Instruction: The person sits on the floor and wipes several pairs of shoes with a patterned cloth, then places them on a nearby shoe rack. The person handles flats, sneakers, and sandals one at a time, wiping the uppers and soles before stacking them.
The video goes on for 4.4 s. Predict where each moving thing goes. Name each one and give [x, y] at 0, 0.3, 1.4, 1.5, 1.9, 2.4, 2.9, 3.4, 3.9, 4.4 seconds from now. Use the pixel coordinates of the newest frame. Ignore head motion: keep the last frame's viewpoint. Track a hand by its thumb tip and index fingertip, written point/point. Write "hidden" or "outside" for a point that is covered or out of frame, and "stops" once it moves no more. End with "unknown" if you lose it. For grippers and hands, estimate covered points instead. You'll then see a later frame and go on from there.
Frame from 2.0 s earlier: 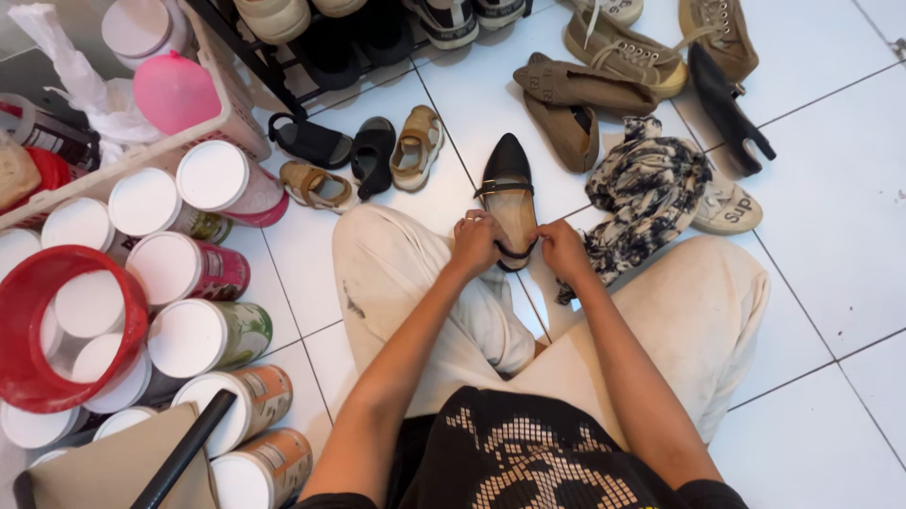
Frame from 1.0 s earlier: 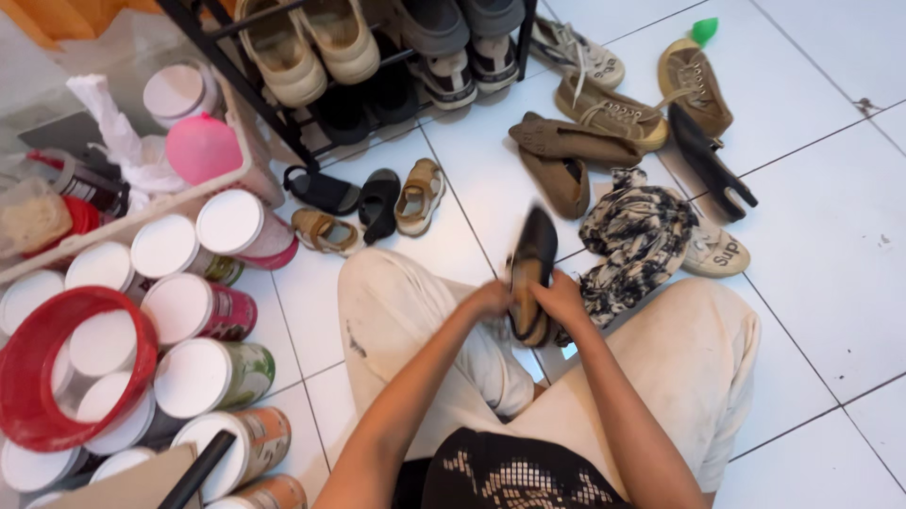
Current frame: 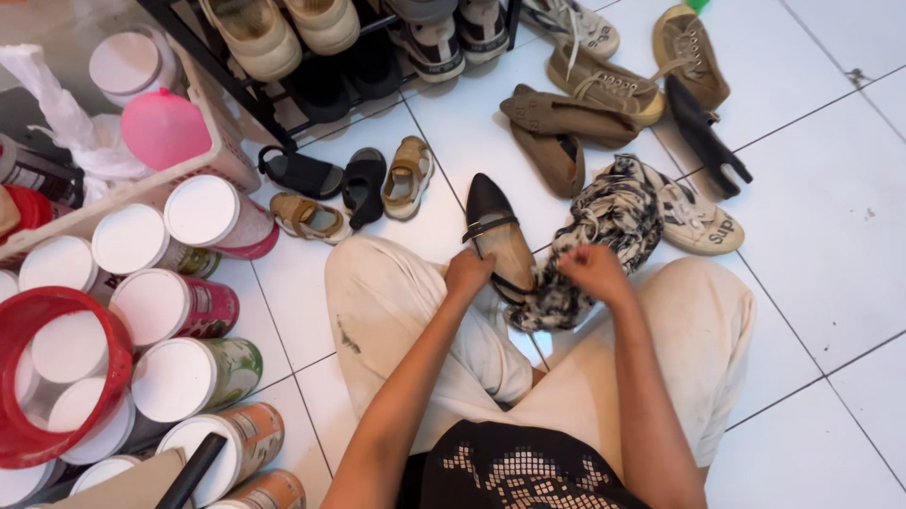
black pointed flat shoe: [497, 238] [486, 212] [485, 207] [495, 205] [446, 223] [463, 152] outside outside outside [494, 112]
black and cream patterned cloth: [602, 236] [563, 243] [584, 274] [575, 252] stops
left hand: [493, 252]/[476, 257] [480, 257]/[468, 249] [471, 232]/[460, 210] [470, 229]/[461, 206] [431, 236]/[418, 219] [394, 207]/[382, 197] [409, 205]/[411, 206] [410, 204]/[412, 205] outside outside
right hand: [561, 263]/[566, 267] [499, 258]/[497, 247] [577, 251]/[591, 233] [529, 263]/[546, 231] [484, 269]/[487, 261] [526, 182]/[518, 180] outside outside [532, 47]/[522, 51] [538, 170]/[534, 164]

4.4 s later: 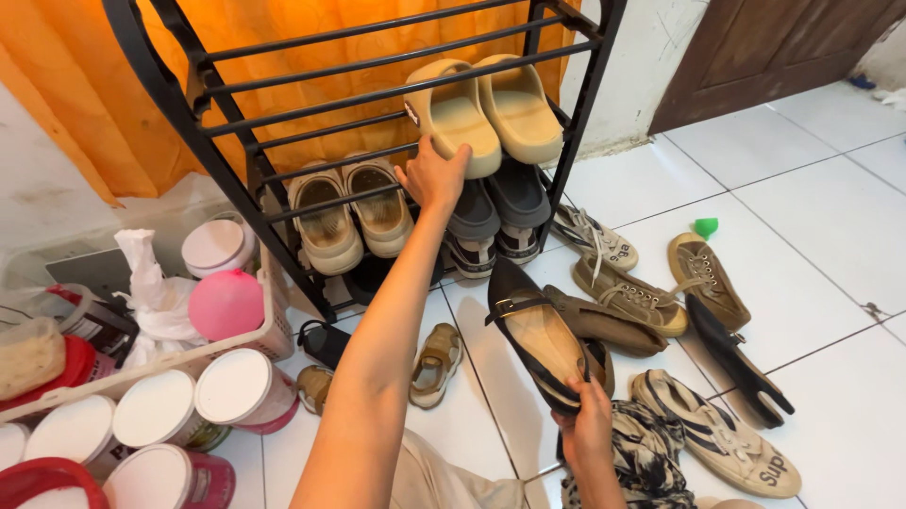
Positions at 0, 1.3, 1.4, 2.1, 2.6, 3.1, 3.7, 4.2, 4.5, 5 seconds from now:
black pointed flat shoe: [538, 334] [139, 178] [133, 185] [357, 276] stops
black pointed flat shoe: [735, 361] [735, 361] [735, 361] [735, 361] [674, 352] [699, 336] [525, 330] [499, 412] [504, 420] [512, 436]
black and cream patterned cloth: [637, 455] [637, 455] [637, 455] [627, 504] [569, 490] [603, 485] [609, 487] [623, 491] [617, 485] [637, 484]
left hand: [468, 148]/[431, 135] [388, 378]/[370, 365] [389, 380]/[369, 365] [477, 399]/[459, 377] [733, 422]/[760, 397] [717, 360]/[733, 343] [482, 352]/[489, 361] [475, 399]/[470, 405] [475, 413]/[473, 416] [488, 434]/[485, 422]
right hand: [575, 380]/[570, 373] [280, 184]/[300, 182] [277, 184]/[306, 180] [644, 475]/[663, 474] [570, 471]/[583, 452] [605, 448]/[623, 448] [613, 446]/[633, 446] [710, 426]/[711, 440] [648, 438]/[674, 447] [694, 428]/[690, 440]

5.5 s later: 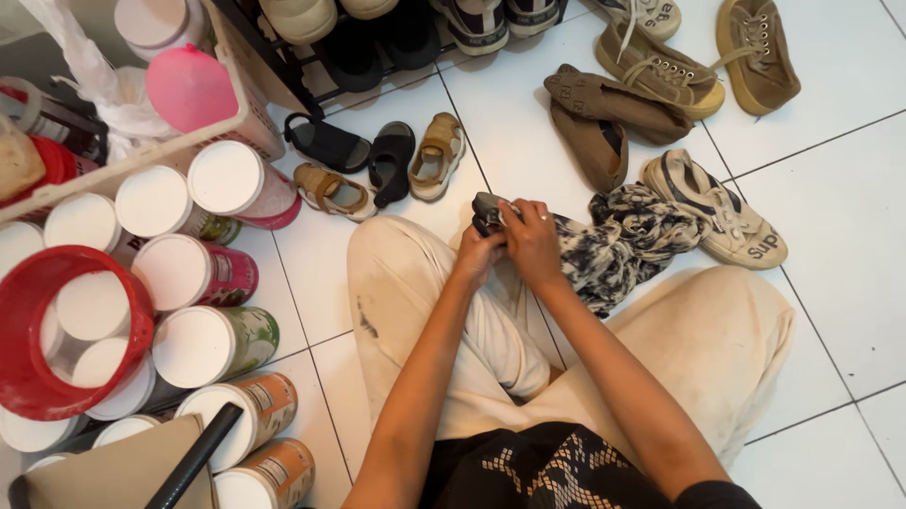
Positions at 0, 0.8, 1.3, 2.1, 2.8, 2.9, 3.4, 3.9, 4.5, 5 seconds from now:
black pointed flat shoe: [491, 215] [496, 221] [524, 234] [540, 240] [542, 238] [546, 237] [560, 222] [543, 235] [569, 236] [542, 207]
black and cream patterned cloth: [620, 243] [621, 237] [640, 233] [635, 244] [644, 247] [642, 250] [633, 252] [645, 247] [624, 264] [633, 266]
left hand: [506, 231]/[503, 218] [503, 231]/[496, 226] [508, 249]/[493, 192] [521, 231]/[505, 234] [523, 223]/[511, 229] [519, 225]/[508, 234] [520, 223]/[507, 226] [522, 228]/[510, 227] [523, 237]/[511, 211] [564, 191]/[547, 194]
right hand: [508, 226]/[503, 203] [520, 229]/[518, 215] [574, 220]/[577, 215] [539, 247]/[546, 244] [580, 210]/[586, 199] [567, 221]/[571, 208] [570, 240]/[571, 240] [584, 200]/[589, 201] [631, 199]/[635, 202] [636, 200]/[642, 201]

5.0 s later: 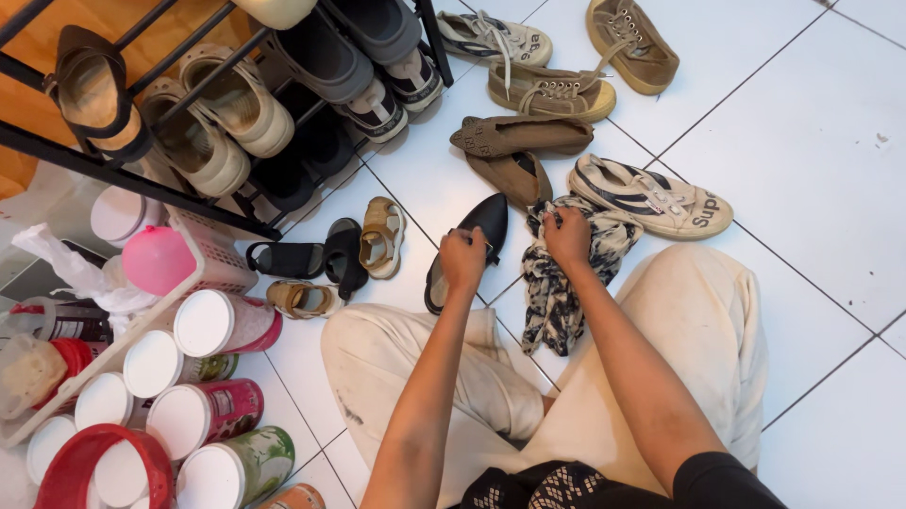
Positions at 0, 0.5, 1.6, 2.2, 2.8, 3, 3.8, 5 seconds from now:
black pointed flat shoe: [470, 247] [475, 253] [449, 247] [478, 270] [477, 276] [482, 274] [471, 280] [470, 271]
black and cream patterned cloth: [571, 271] [561, 269] [535, 251] [549, 260] [560, 258] [558, 265] [564, 265] [554, 270]
left hand: [478, 228]/[468, 235] [482, 224]/[484, 235] [439, 241]/[442, 245] [468, 285]/[464, 279] [484, 292]/[475, 267] [500, 304]/[493, 277] [470, 273]/[475, 264] [470, 270]/[471, 263]
right hand: [547, 213]/[555, 212] [537, 190]/[542, 200] [443, 190]/[452, 185] [511, 206]/[520, 204] [511, 265]/[506, 259] [549, 252]/[550, 245] [466, 251]/[468, 244] [475, 346]/[482, 341]

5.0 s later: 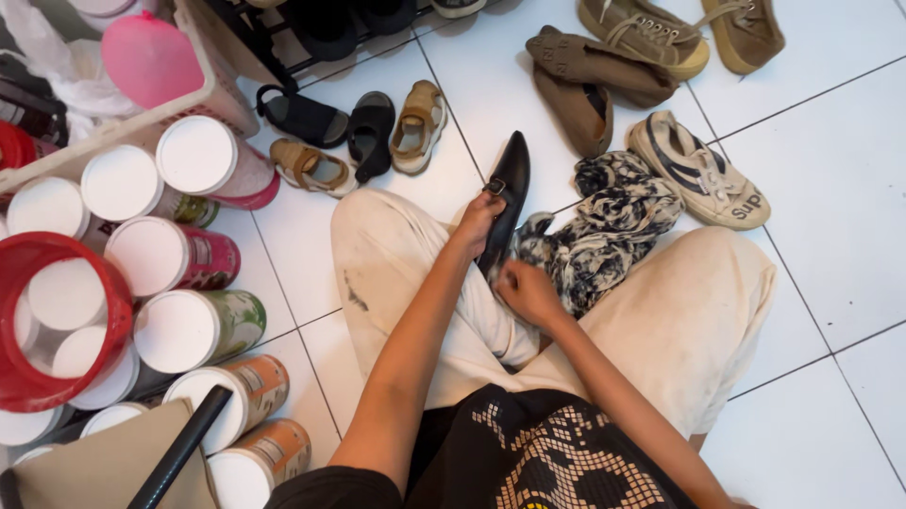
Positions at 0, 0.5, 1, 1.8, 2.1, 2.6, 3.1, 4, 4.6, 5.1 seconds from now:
black pointed flat shoe: [504, 202] [510, 201] [513, 196] [510, 178] [510, 178] [511, 182] [513, 191] [513, 193] [515, 180] [516, 190]
black and cream patterned cloth: [606, 229] [615, 233] [615, 240] [607, 219] [609, 219] [608, 223] [611, 220] [605, 223] [589, 213] [593, 224]
left hand: [504, 201]/[507, 194] [508, 201]/[510, 193] [514, 186]/[520, 184] [483, 189]/[496, 161] [479, 192]/[497, 159] [480, 200]/[499, 159] [480, 201]/[502, 168] [487, 200]/[502, 169] [507, 202]/[501, 158] [492, 190]/[494, 152]
right hand: [497, 280]/[504, 277] [506, 268]/[516, 256] [665, 228]/[662, 226] [512, 231]/[512, 203] [506, 224]/[515, 201] [511, 223]/[508, 190] [524, 238]/[519, 225] [528, 246]/[511, 237] [560, 189]/[565, 173] [530, 241]/[527, 232]

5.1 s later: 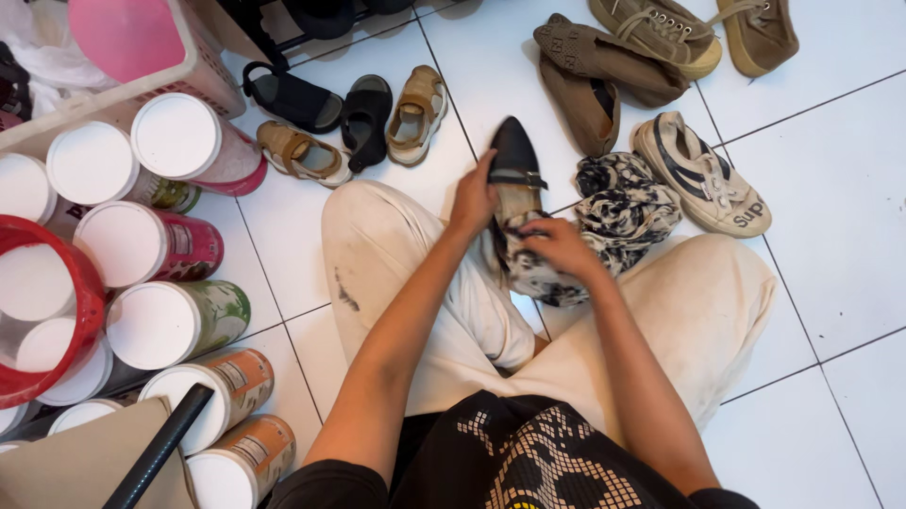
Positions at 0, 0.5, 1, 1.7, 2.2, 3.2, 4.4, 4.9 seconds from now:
black pointed flat shoe: [515, 187] [511, 182] [514, 194] [518, 207] [518, 207] [510, 167] [525, 176] [527, 172]
black and cream patterned cloth: [595, 226] [619, 222] [612, 234] [618, 243] [620, 280] [611, 250] [608, 225] [603, 230]
left hand: [490, 186]/[493, 146] [491, 196]/[500, 183] [542, 263]/[538, 243] [608, 224]/[618, 224] [637, 227]/[633, 222] [522, 235]/[511, 152] [528, 234]/[519, 185] [526, 233]/[520, 180]
right hand: [529, 242]/[525, 231] [641, 218]/[663, 216] [652, 224]/[661, 212] [673, 228]/[671, 209] [675, 255]/[665, 236] [624, 226]/[619, 233] [550, 206]/[549, 199] [528, 239]/[542, 235]

